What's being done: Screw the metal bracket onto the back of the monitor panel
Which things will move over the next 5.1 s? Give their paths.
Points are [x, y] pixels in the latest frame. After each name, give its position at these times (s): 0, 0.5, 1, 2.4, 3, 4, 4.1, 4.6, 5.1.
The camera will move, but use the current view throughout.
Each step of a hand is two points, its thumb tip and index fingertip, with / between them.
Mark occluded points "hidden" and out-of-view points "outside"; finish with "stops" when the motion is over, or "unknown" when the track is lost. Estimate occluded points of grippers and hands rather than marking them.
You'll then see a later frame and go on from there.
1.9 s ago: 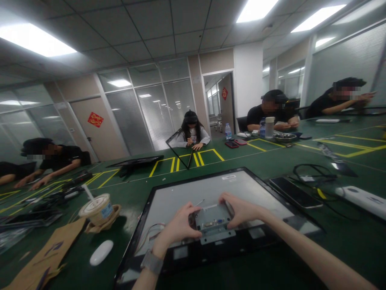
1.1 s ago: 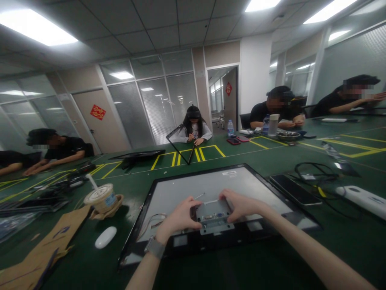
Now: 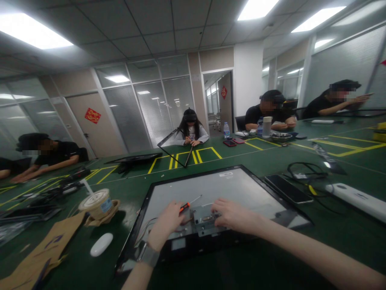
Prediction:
orange-handled screwdriver: [187, 205] [183, 204] [185, 202] [186, 202] [183, 203] [183, 204] [183, 204] [183, 203] [194, 197]
left hand: [180, 217]/[184, 211] [179, 210]/[181, 208] [180, 209]/[182, 208] [182, 209]/[182, 210] [182, 209]/[182, 211] [183, 210]/[183, 209] [183, 210]/[183, 210] [182, 209]/[182, 209] [195, 203]/[196, 204]
right hand: [218, 225]/[217, 229] [222, 212]/[225, 211] [220, 221]/[224, 221] [232, 221]/[226, 228] [226, 221]/[221, 226] [225, 222]/[222, 228] [225, 222]/[222, 228] [227, 221]/[222, 226] [222, 208]/[212, 203]

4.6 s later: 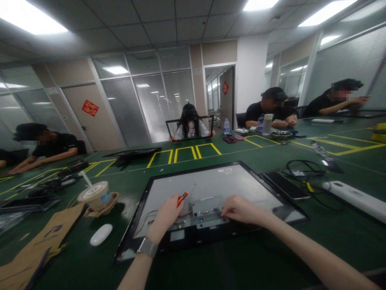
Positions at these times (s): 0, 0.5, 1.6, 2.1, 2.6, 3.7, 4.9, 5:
orange-handled screwdriver: [184, 196] [195, 191] [235, 186] [233, 188] [232, 188] [226, 192] stops
left hand: [181, 202]/[181, 202] [194, 197]/[195, 198] [200, 214]/[199, 227] [200, 215]/[200, 227] [200, 214]/[201, 224] [194, 203]/[195, 209] [186, 198]/[188, 195] [185, 199]/[185, 191]
right hand: [225, 215]/[220, 220] [221, 202]/[211, 197] [233, 180]/[234, 183] [230, 184]/[232, 186] [229, 186]/[231, 187] [226, 191]/[222, 180] [225, 185]/[222, 181] [225, 185]/[223, 183]

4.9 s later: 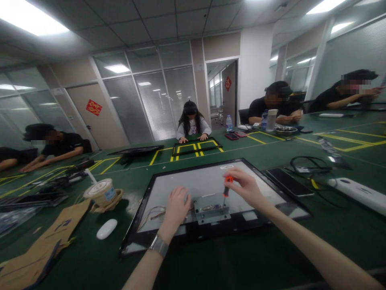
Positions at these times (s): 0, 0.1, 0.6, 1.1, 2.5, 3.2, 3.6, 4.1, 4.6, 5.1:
left hand: [188, 194]/[189, 191] [187, 196]/[186, 188] [186, 200]/[192, 194] [190, 204]/[192, 194] stops

